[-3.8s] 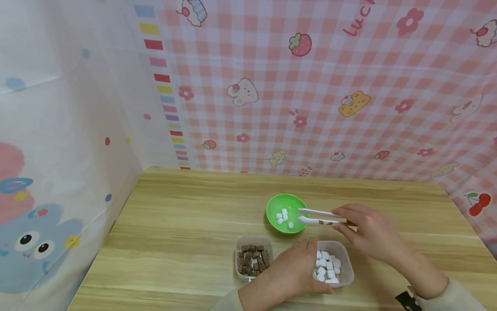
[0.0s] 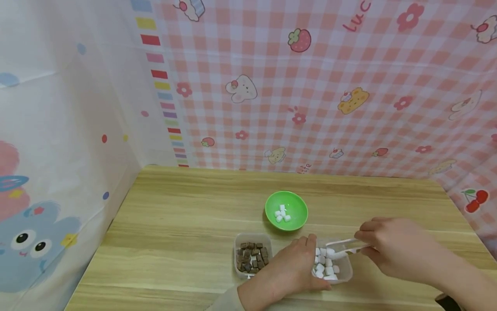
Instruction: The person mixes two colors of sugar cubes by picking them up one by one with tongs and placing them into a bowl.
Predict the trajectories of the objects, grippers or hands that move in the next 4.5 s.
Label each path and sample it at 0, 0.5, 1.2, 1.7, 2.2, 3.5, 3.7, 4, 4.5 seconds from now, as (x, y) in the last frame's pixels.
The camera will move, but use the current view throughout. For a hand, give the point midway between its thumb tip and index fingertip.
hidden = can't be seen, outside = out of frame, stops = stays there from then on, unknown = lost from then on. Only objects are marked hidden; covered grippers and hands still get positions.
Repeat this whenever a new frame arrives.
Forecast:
white tongs: (353, 245) (339, 219) (322, 210) (339, 211) (356, 228) (338, 253) (337, 252) (337, 252) (349, 247)
white sugar cube: (330, 252) (312, 220) (289, 213) stops
right hand: (353, 243) (340, 218) (319, 209) (336, 210) (355, 225) (342, 250) (342, 250) (342, 252) (346, 244)

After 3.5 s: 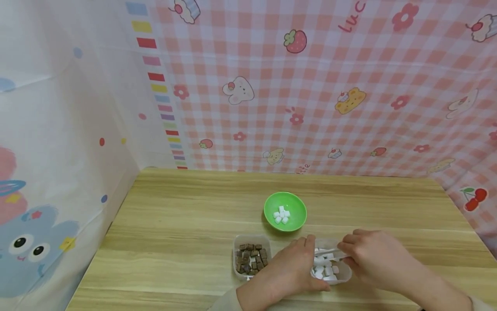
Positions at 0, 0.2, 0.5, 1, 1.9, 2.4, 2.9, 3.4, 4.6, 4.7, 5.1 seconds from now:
white tongs: (337, 253) (336, 253) (336, 252) (347, 248) (328, 213) (329, 213) (343, 214) (355, 232) (339, 256) stops
white sugar cube: hidden hidden hidden (320, 251) (301, 213) (289, 218) stops
right hand: (340, 250) (340, 250) (341, 252) (345, 244) (332, 213) (328, 212) (344, 213) (354, 230) (353, 253) stops

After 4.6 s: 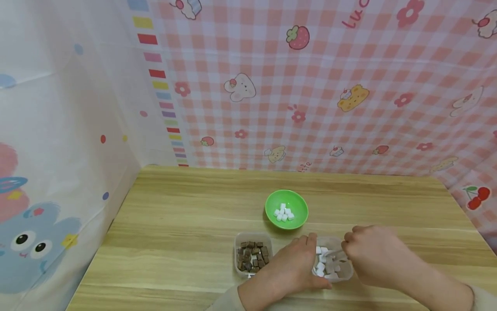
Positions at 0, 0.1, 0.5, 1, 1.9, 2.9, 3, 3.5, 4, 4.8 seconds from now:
white tongs: (341, 255) (340, 255) (340, 254) (350, 249) (328, 214) (350, 221) (353, 226) (351, 242) (342, 252) (335, 257)
white sugar cube: hidden hidden hidden (327, 255) (298, 213) hidden hidden hidden hidden hidden
right hand: (354, 252) (354, 252) (355, 251) (353, 246) (329, 212) (350, 220) (352, 223) (351, 240) (346, 248) (345, 249)

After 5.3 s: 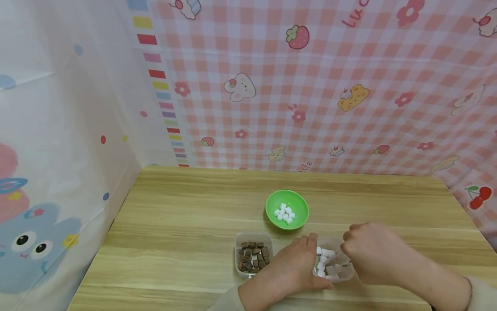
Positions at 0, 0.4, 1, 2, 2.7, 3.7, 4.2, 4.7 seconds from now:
white tongs: (342, 258) (340, 259) (338, 257) (331, 211) (339, 209) (347, 249) (341, 253) (342, 253)
right hand: (355, 252) (356, 255) (353, 254) (330, 210) (339, 208) (349, 246) (351, 250) (350, 250)

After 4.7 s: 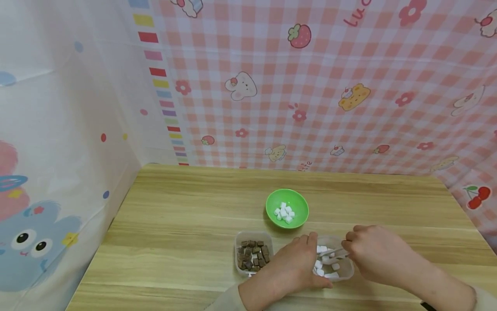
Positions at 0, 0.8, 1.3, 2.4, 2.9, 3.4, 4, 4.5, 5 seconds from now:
white tongs: (342, 252) (343, 252) (337, 254) (352, 226) (331, 202) (331, 195) (349, 211) (354, 239) (341, 251)
white sugar cube: hidden hidden hidden (323, 229) (305, 201) (287, 201) stops
right hand: (350, 249) (354, 249) (353, 254) (348, 225) (334, 201) (332, 194) (350, 210) (348, 235) (349, 247)

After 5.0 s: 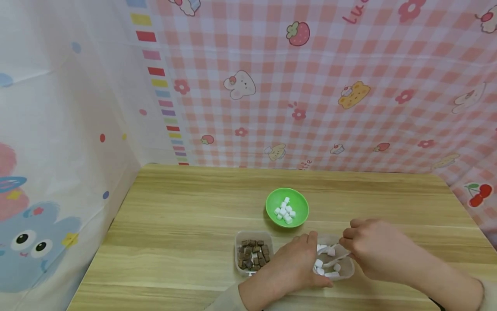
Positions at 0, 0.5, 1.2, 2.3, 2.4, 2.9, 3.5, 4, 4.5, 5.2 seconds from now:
white tongs: (342, 250) (334, 254) (338, 249) (336, 202) (331, 199) (335, 204) (356, 236) (343, 252) (335, 259) (340, 258)
white sugar cube: (319, 263) (319, 263) (320, 259) (307, 202) (302, 199) (298, 217) stops
right hand: (349, 245) (345, 246) (345, 243) (340, 202) (335, 199) (336, 202) (354, 234) (356, 247) (349, 256) (353, 251)

